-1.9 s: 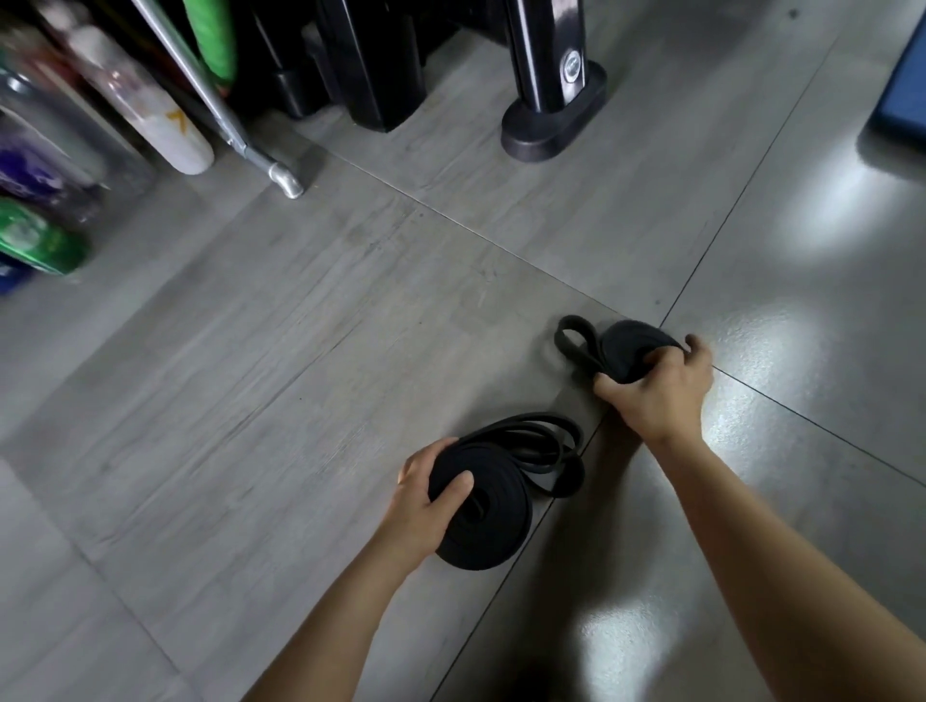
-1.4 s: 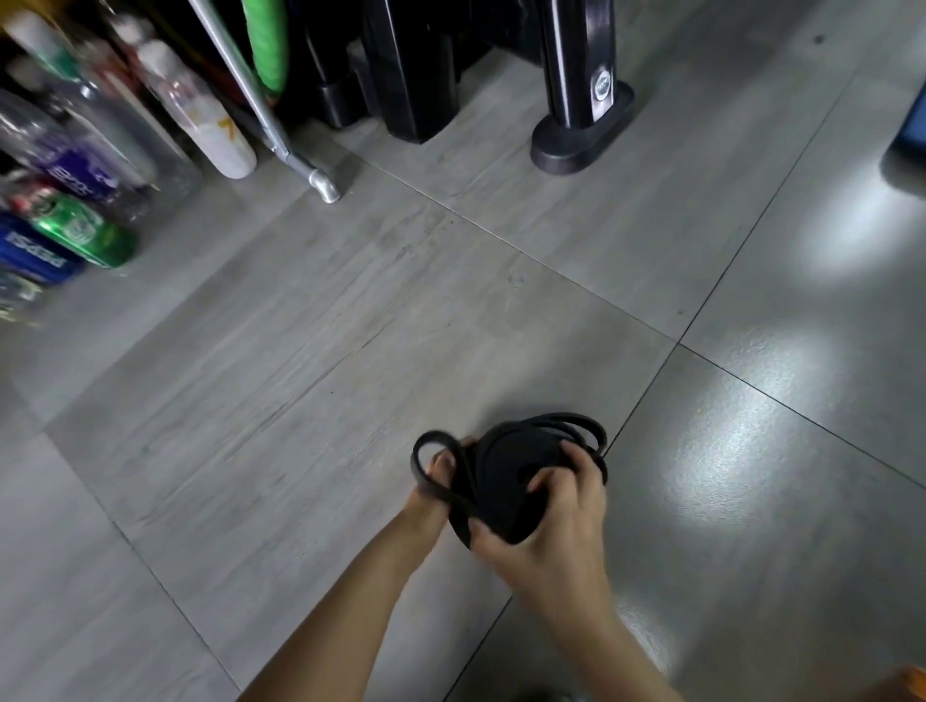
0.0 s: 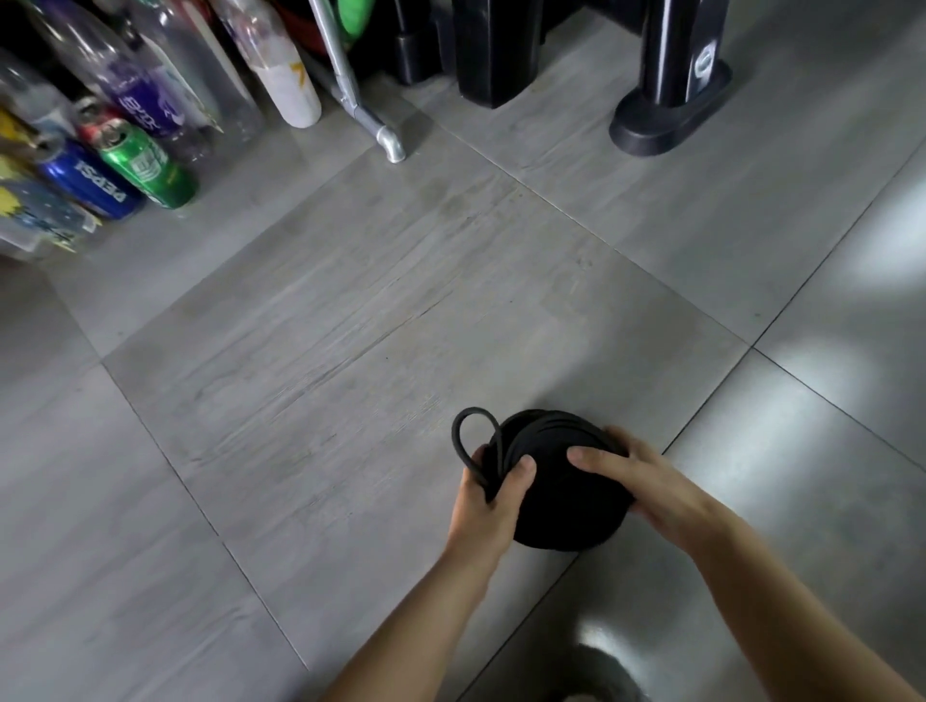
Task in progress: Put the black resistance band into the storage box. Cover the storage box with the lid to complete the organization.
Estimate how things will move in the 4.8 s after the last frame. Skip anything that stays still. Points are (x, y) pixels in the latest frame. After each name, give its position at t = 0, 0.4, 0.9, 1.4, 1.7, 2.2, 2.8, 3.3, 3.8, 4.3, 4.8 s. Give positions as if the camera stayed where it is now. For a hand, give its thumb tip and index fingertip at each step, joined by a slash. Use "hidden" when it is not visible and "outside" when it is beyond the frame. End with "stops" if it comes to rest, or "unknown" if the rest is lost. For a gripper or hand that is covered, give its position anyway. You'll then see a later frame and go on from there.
small black resistance band coil: (553, 470) (382, 421) hidden hidden hidden hidden hidden outside outside outside outside
large black resistance band coil: (564, 510) (390, 489) hidden hidden hidden hidden hidden hidden hidden hidden hidden
left hand: (536, 452)/(531, 439) (311, 370)/(313, 350) unknown
right hand: (563, 458)/(566, 440) (368, 419)/(404, 372) unknown

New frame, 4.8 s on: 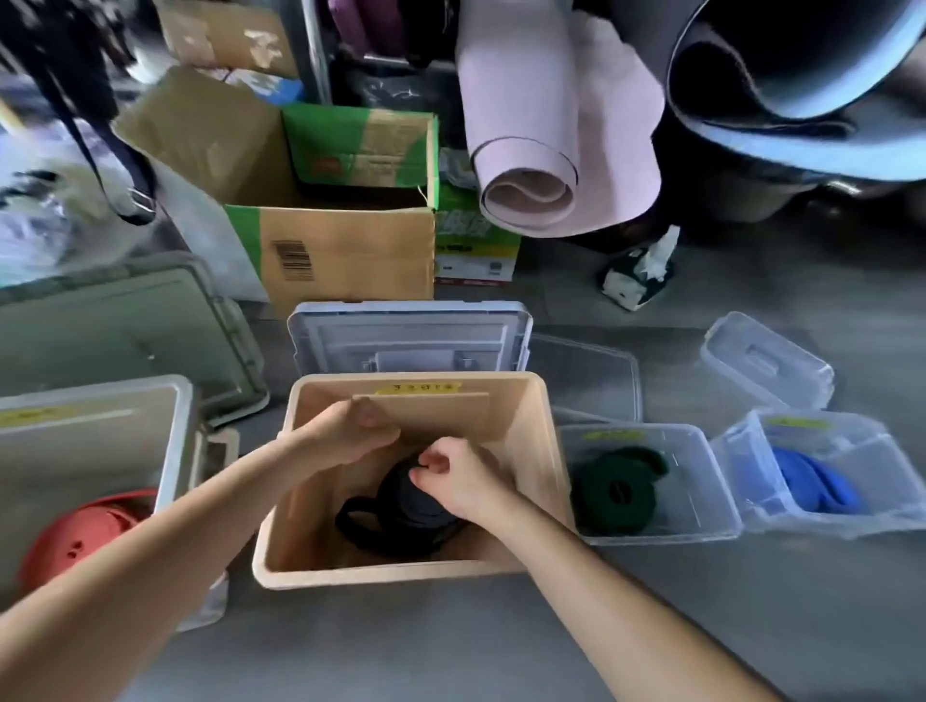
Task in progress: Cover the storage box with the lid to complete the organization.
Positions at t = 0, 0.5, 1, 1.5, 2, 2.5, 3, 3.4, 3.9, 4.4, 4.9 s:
gray-green lid with white handle: (123, 340) (123, 340) (91, 349) outside outside (24, 513) outside outside outside stops
blue-gray lid: (409, 340) (409, 340) (409, 340) (409, 340) (409, 340) (409, 340) (409, 340) (409, 340) (409, 340) (420, 337) (429, 374)
left hand: (400, 429)/(393, 429) (147, 371)/(151, 380) outside outside outside outside outside outside outside (315, 302)/(303, 304) (270, 337)/(262, 374)
right hand: (407, 469)/(416, 461) (178, 333)/(185, 305) (160, 298)/(192, 269) (142, 313)/(98, 291) (64, 687)/(59, 616) (164, 483)/(221, 406) (134, 442)/(202, 453) (158, 427)/(199, 419) (191, 396)/(223, 348) (501, 312)/(536, 294) (535, 338)/(545, 344)

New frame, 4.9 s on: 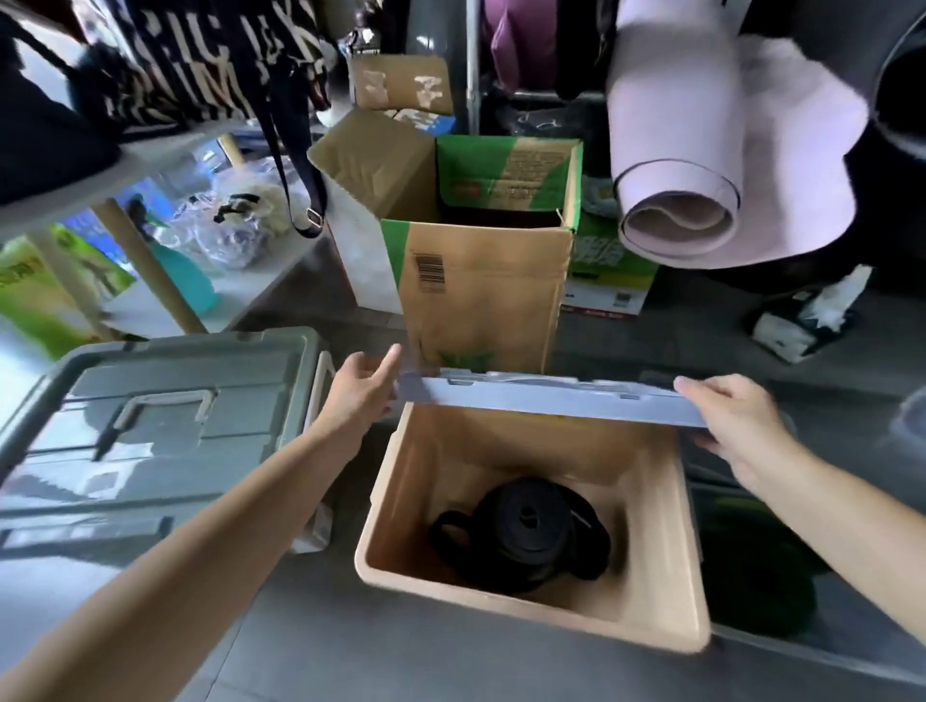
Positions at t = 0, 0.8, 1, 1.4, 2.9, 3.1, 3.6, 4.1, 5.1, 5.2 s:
blue-gray lid: (547, 398) (529, 499) (523, 479) (512, 453) (493, 453) stops
flat clear lid: hidden (732, 440) (732, 440) (732, 440) (746, 414) (817, 385) (865, 562) (814, 587) (800, 554) (793, 549)
left hand: (401, 341)/(389, 374) (404, 461)/(403, 499) (400, 443)/(385, 467) (385, 414)/(378, 437) (733, 485)/(689, 432) (747, 442)/(670, 386) (714, 512)/(723, 512) (683, 557)/(673, 546) (747, 524)/(676, 473) (742, 519)/(673, 468)
right hand: (672, 375)/(684, 385) (645, 510)/(666, 519) (636, 487)/(669, 509) (649, 450)/(663, 481) (794, 452)/(777, 430) (909, 415)/(892, 410) (905, 497)/(915, 498) (859, 523)/(865, 506) (855, 506)/(860, 542) (851, 502)/(859, 533)

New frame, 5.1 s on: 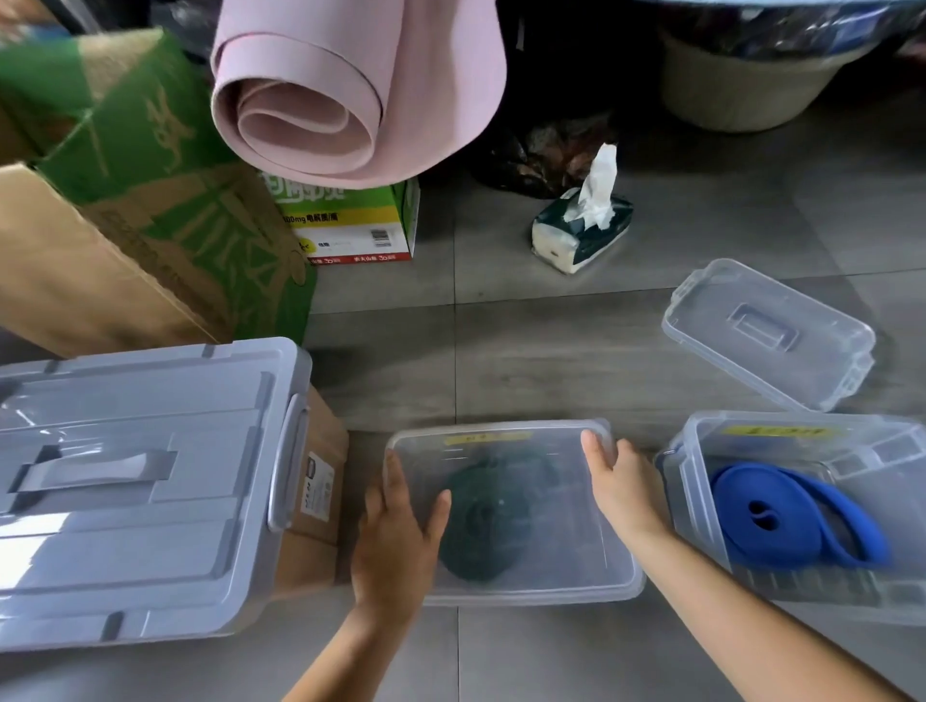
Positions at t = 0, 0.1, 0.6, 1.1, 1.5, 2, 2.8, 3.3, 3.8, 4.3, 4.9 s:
flat clear lid: (509, 510) (506, 504) (504, 490) (489, 488) (488, 477) stops
clear lid with handle: (768, 334) (768, 334) (768, 334) (768, 334) (755, 331) (736, 285) (790, 458) (781, 499) (777, 507) (767, 479) (715, 416)
clear storage box with blue latches: (803, 510) (803, 510) (803, 510) (803, 510) (803, 510) (803, 510) (803, 510) (803, 510) (816, 541) (810, 515) (753, 451)
left hand: (446, 493)/(387, 445) (445, 487)/(387, 439) (454, 467)/(442, 420) (579, 478)/(548, 427) (617, 485)/(575, 426) (626, 448)/(578, 376) (724, 420)/(701, 458) (720, 467)/(687, 466) (739, 490)/(687, 502) (725, 497)/(677, 427) (672, 420)/(641, 371)
right hand: (589, 432)/(602, 468) (586, 427)/(606, 457) (578, 411)/(607, 423) (570, 438)/(608, 396) (765, 407)/(788, 394) (905, 320)/(862, 305) outside outside outside outside (871, 451)/(905, 424)

